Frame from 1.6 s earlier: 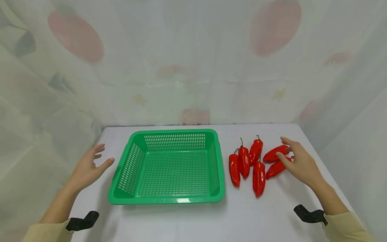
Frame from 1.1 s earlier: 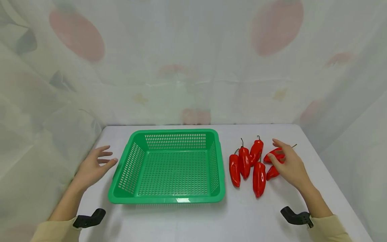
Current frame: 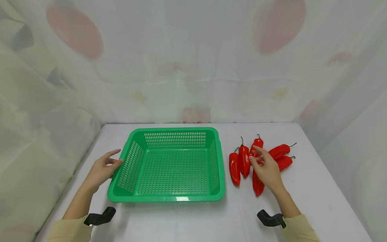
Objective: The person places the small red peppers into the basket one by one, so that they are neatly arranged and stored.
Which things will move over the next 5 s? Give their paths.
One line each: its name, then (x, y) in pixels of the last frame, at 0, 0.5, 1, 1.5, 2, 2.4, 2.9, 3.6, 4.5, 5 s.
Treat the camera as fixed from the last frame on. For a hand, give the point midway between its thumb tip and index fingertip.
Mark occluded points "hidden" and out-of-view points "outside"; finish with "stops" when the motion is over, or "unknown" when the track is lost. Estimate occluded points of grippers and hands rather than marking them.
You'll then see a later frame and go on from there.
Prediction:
small red pepper: (235, 169) (235, 169) (235, 169) (235, 169) (233, 167) (231, 166) (230, 165) (229, 164) (230, 162) (234, 157)
right hand: (248, 153) (242, 156) (236, 160) (232, 163) (228, 164) (225, 162) (225, 161) (224, 163) (226, 160) (231, 153)

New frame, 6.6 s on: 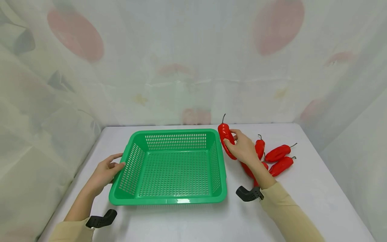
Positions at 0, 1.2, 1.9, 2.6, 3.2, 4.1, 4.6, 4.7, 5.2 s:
small red pepper: (227, 141) (203, 144) (187, 148) (175, 154) (163, 161) (151, 170) (149, 174) (149, 174) (141, 180)
right hand: (224, 135) (199, 138) (183, 144) (171, 151) (158, 158) (146, 170) (144, 174) (144, 175) (141, 179)

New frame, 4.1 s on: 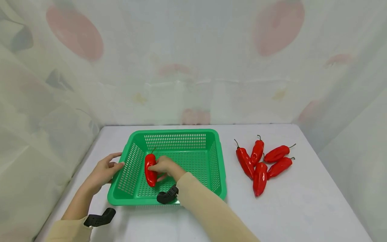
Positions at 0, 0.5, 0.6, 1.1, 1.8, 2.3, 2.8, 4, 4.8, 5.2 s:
small red pepper: (151, 170) (148, 174) (148, 174) (141, 180) stops
right hand: (145, 170) (143, 174) (143, 175) (140, 179) (143, 169) (143, 161) (143, 156) (182, 135) (216, 128) (228, 131)

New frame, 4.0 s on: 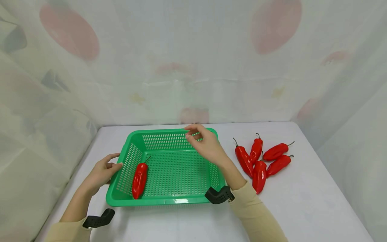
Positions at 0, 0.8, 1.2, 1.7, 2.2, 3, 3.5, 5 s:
right hand: (181, 134) (215, 127) (226, 130) (236, 139) (240, 149) (241, 155) (236, 156) (234, 154)

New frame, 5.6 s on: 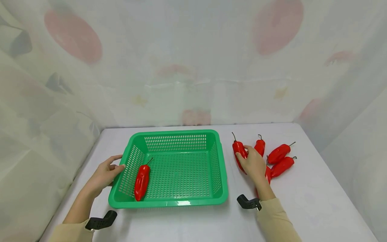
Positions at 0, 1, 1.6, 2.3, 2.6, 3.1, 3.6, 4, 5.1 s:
small red pepper: (241, 157) (240, 146) (228, 141) (214, 143) (207, 145) (198, 148) (189, 152) (184, 154) (170, 163)
right hand: (237, 151) (237, 139) (225, 134) (210, 136) (203, 136) (192, 140) (184, 143) (179, 146) (163, 153)

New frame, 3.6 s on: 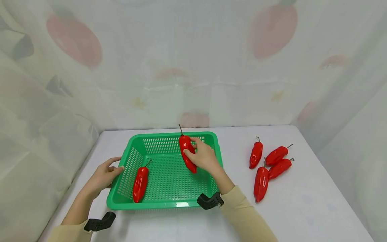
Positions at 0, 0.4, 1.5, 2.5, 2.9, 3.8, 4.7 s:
small red pepper: (187, 154) (183, 156) (168, 164) (160, 173) (156, 177) (153, 183) (151, 184)
right hand: (183, 145) (178, 148) (162, 155) (154, 164) (151, 167) (148, 174) (148, 174)

